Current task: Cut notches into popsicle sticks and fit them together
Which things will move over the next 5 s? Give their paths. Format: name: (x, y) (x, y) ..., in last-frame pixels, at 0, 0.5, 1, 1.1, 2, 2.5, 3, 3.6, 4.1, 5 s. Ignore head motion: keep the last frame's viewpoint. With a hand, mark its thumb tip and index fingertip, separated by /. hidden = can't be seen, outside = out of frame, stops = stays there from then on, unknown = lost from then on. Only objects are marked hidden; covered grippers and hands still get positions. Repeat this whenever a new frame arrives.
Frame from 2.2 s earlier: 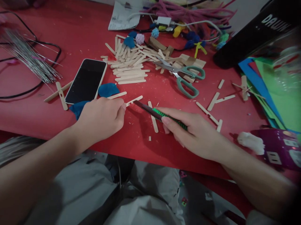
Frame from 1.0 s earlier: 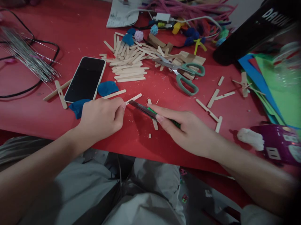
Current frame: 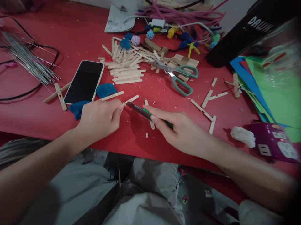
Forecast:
right hand: (154, 120)/(143, 107) (154, 119)/(141, 110) (152, 112)/(141, 107) (153, 116)/(142, 104) (154, 119)/(142, 104) (156, 122)/(143, 105) (155, 123)/(143, 106) (156, 123)/(143, 107) (159, 124)/(145, 106) (156, 115)/(144, 108)

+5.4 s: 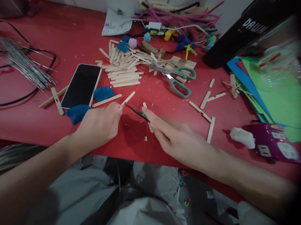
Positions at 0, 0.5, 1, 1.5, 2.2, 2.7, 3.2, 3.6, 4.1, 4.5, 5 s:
notched popsicle stick: (124, 103) (124, 103) (118, 95) (159, 112) (159, 113) (157, 114) (149, 110) (153, 114) (152, 114) (152, 115) (148, 109)
green utility knife: (146, 117) (145, 116) (158, 102) stops
crumpled white tissue: hidden hidden (114, 117) (125, 126) (141, 140) hidden hidden hidden hidden hidden hidden
left hand: (118, 111)/(114, 117) (119, 111)/(115, 117) (118, 96)/(119, 110) (155, 122)/(150, 132) (155, 120)/(150, 134) (154, 122)/(153, 132) (148, 121)/(146, 129) (145, 125)/(143, 130) (140, 129)/(142, 134) (137, 128)/(139, 135) (145, 116)/(137, 130)
right hand: (157, 126)/(143, 109) (159, 128)/(142, 110) (161, 110)/(157, 97) (160, 116)/(158, 122) (160, 117)/(158, 121) (157, 117)/(155, 122) (159, 117)/(156, 121) (159, 118)/(152, 123) (159, 117)/(155, 126) (159, 119)/(158, 128) (159, 117)/(160, 126)

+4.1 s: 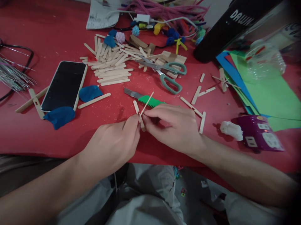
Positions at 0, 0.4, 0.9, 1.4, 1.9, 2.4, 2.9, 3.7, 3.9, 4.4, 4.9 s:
notched popsicle stick: (142, 113) (142, 114) (136, 109) (146, 116) (147, 121) (144, 125) (145, 127) (146, 129) (145, 129) (143, 131) (144, 131)
crumpled white tissue: hidden hidden hidden (124, 141) (121, 144) (116, 147) (116, 149) (115, 149) (115, 149) (116, 150) (114, 150)
left hand: (130, 130)/(133, 134) (127, 129)/(130, 136) (134, 116)/(127, 131) (140, 118)/(128, 139) (141, 125)/(125, 142) (142, 125)/(126, 142) (141, 130)/(131, 143) (140, 130)/(128, 143) (140, 131)/(130, 145) (143, 136)/(127, 147) (141, 133)/(129, 146)
right hand: (149, 117)/(145, 126) (150, 119)/(148, 128) (149, 116)/(151, 125) (148, 117)/(144, 121) (147, 123)/(143, 127) (147, 128)/(142, 132) (147, 132)/(140, 138) (150, 131)/(137, 138) (150, 131)/(137, 140) (149, 133)/(136, 140) (151, 131)/(135, 140)

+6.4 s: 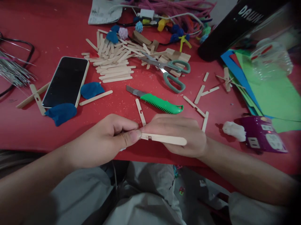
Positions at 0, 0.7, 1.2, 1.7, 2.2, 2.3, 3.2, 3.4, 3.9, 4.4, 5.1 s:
notched popsicle stick: (148, 136) (150, 126) (147, 123) (149, 125) (149, 127) (148, 124) (145, 119) (145, 120) (142, 129) (142, 135) (143, 132)
crumpled white tissue: (122, 149) hidden hidden hidden hidden (123, 145) (122, 141) (123, 141) (124, 138) stops
left hand: (144, 134)/(131, 149) (144, 128)/(141, 143) (143, 128)/(138, 144) (142, 129)/(132, 146) (144, 129)/(134, 145) (144, 128)/(135, 145) (137, 119)/(134, 132) (141, 119)/(132, 135) (140, 112)/(129, 134) (144, 115)/(130, 133) (148, 117)/(131, 135)
right hand: (157, 137)/(142, 139) (151, 131)/(140, 131) (150, 127)/(141, 129) (148, 127)/(150, 129) (149, 129)/(147, 136) (149, 128)/(146, 134) (151, 122)/(145, 119) (151, 123)/(145, 121) (145, 129)/(146, 134) (146, 133)/(142, 138) (149, 134)/(143, 138)

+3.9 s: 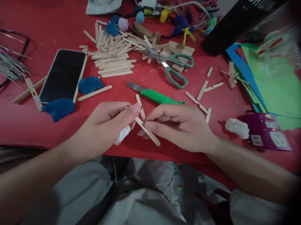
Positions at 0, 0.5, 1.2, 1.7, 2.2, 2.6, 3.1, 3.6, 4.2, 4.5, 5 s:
notched popsicle stick: (142, 125) (142, 131) (143, 129) (142, 128) (140, 125) (141, 124) (144, 124) (141, 121) (141, 118) (139, 119) (137, 125)
crumpled white tissue: (123, 134) (126, 135) (125, 135) (125, 134) (125, 134) (127, 134) (128, 133) (129, 132) (129, 134) (125, 131) (119, 141)
left hand: (140, 107)/(129, 131) (144, 110)/(130, 129) (148, 113)/(131, 132) (151, 112)/(130, 131) (144, 111)/(133, 131) (143, 111)/(132, 132) (147, 115)/(132, 133) (137, 134)/(135, 135) (137, 132)/(133, 136) (135, 131)/(130, 138) (137, 129)/(126, 144)
right hand: (146, 125)/(146, 131) (146, 129)/(142, 135) (149, 131)/(143, 134) (149, 130)/(145, 135) (146, 129)/(148, 135) (150, 127)/(151, 135) (149, 122)/(150, 131) (147, 121)/(146, 128) (150, 121)/(142, 120) (152, 122)/(140, 122) (147, 120)/(137, 109)

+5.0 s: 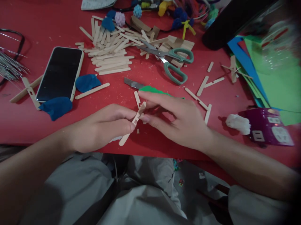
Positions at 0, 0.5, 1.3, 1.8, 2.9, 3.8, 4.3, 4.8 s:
notched popsicle stick: (135, 122) (139, 108) (141, 112) (137, 109) (125, 96) (125, 98) (108, 82) (117, 92)
scissors with gray-green handles: (163, 56) (163, 56) (163, 56) (163, 56) (163, 56) (163, 56) (160, 57) (158, 64)
crumpled white tissue: (116, 139) (108, 119) (114, 123) (114, 128) (103, 127) (101, 123) (92, 105) (100, 112)
left hand: (134, 126)/(123, 142) (123, 100)/(118, 115) (132, 102)/(122, 118) (132, 108)/(124, 126) (123, 99)/(113, 121) (123, 98)/(111, 115) (107, 81)/(101, 102) (115, 90)/(109, 108)
right hand: (144, 117)/(134, 106) (143, 110)/(151, 119) (143, 115)/(145, 123) (144, 113)/(145, 117) (125, 102)/(131, 101) (128, 103)/(132, 101) (172, 74)/(174, 56) (169, 79)/(172, 67)

